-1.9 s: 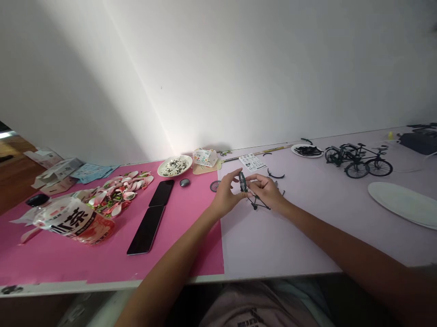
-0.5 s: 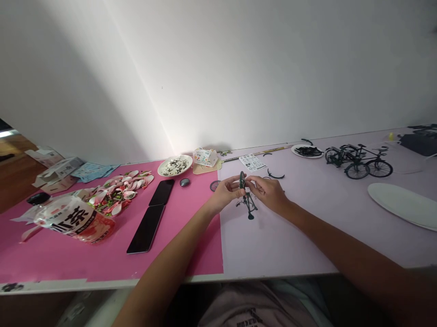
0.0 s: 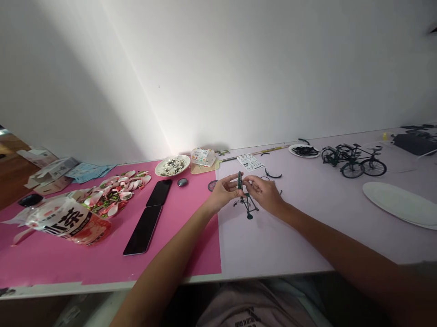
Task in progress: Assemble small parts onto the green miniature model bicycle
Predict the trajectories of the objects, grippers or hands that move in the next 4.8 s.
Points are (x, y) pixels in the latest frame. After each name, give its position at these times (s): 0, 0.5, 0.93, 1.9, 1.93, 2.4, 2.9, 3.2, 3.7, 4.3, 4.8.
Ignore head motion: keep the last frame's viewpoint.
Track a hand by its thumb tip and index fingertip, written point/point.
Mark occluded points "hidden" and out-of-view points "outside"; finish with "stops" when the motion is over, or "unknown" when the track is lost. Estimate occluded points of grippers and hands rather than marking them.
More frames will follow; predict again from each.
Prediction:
partly assembled green model bicycle: (245, 196) (246, 196) (246, 196) (233, 182) (233, 182) (233, 178) (234, 177) (233, 174) (235, 179) (233, 181) (232, 183)
left hand: (246, 193)/(245, 173) (248, 198)/(243, 171) (249, 199)/(242, 171) (239, 181)/(225, 170) (239, 181)/(225, 170) (237, 178)/(228, 171) (234, 177)/(233, 179) (231, 174)/(232, 176) (232, 176)/(230, 174) (227, 172)/(229, 178) (232, 174)/(230, 181)
right hand: (244, 184)/(243, 184) (244, 182)/(244, 185) (244, 183)/(243, 185) (239, 189)/(241, 195) (239, 189)/(241, 194) (240, 187)/(242, 188) (239, 188)/(242, 189) (244, 181)/(253, 182) (245, 180)/(247, 187) (243, 183)/(247, 190) (241, 185)/(247, 193)

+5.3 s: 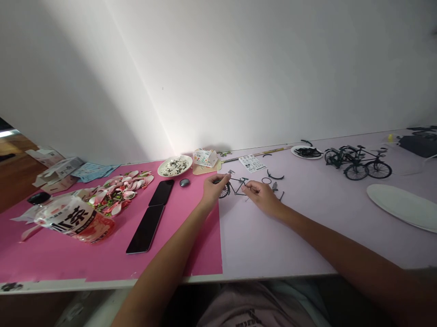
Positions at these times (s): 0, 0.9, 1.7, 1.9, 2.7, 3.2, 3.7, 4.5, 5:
partly assembled green model bicycle: (234, 185) (243, 176) (233, 180) (233, 179) (230, 178) (221, 181) (221, 182) (218, 184) (218, 184)
small thin dark bicycle part: (282, 195) (282, 195) (282, 195) (282, 195) (282, 195) (282, 195) (269, 192) (246, 186) (245, 191)
left hand: (232, 174)/(229, 181) (234, 177)/(228, 174) (243, 183)/(234, 192) (239, 181)/(235, 190) (225, 182)/(223, 189) (213, 183)/(210, 189) (212, 183)/(207, 188) (245, 183)/(246, 188) (246, 188)/(247, 191)
right hand: (241, 188)/(246, 195) (254, 174)/(251, 181) (253, 177)/(254, 182) (270, 167)/(272, 173) (273, 178)/(276, 179) (267, 194)/(276, 192) unknown

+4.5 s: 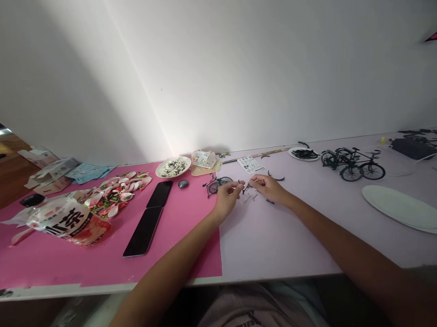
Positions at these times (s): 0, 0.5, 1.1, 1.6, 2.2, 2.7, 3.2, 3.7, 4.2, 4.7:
right hand: (248, 182)/(249, 188) (248, 192)/(248, 193) (248, 185)/(250, 189) (245, 185)/(246, 188) (244, 186)/(245, 188) (244, 185)/(246, 187) (245, 184)/(247, 184) (249, 182)/(248, 184) (247, 184)/(247, 185) (247, 185)/(247, 184)

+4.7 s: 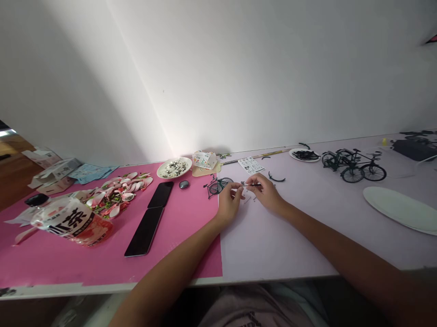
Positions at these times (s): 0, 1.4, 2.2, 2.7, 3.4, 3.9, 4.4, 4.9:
small dark screwdriver: (253, 185) (254, 187) (254, 190) (258, 195) (257, 197) (255, 191) (252, 183) (251, 182)
right hand: (248, 186)/(248, 185) (248, 187)/(248, 180) (246, 187)/(251, 196) (253, 200)/(257, 202) (255, 203)/(254, 204) (252, 194)/(251, 195) (250, 185)/(251, 190) (250, 186)/(251, 190)

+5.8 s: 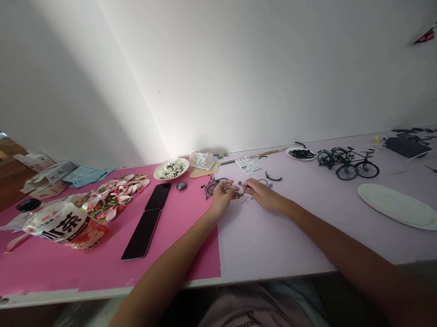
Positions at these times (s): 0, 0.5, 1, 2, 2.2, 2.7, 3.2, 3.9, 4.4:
left hand: (239, 184)/(232, 184) (239, 184)/(233, 184) (240, 185)/(233, 184) (234, 183)/(236, 185) (234, 182)/(237, 185) (247, 192)/(242, 187) (237, 186)/(235, 184) stops

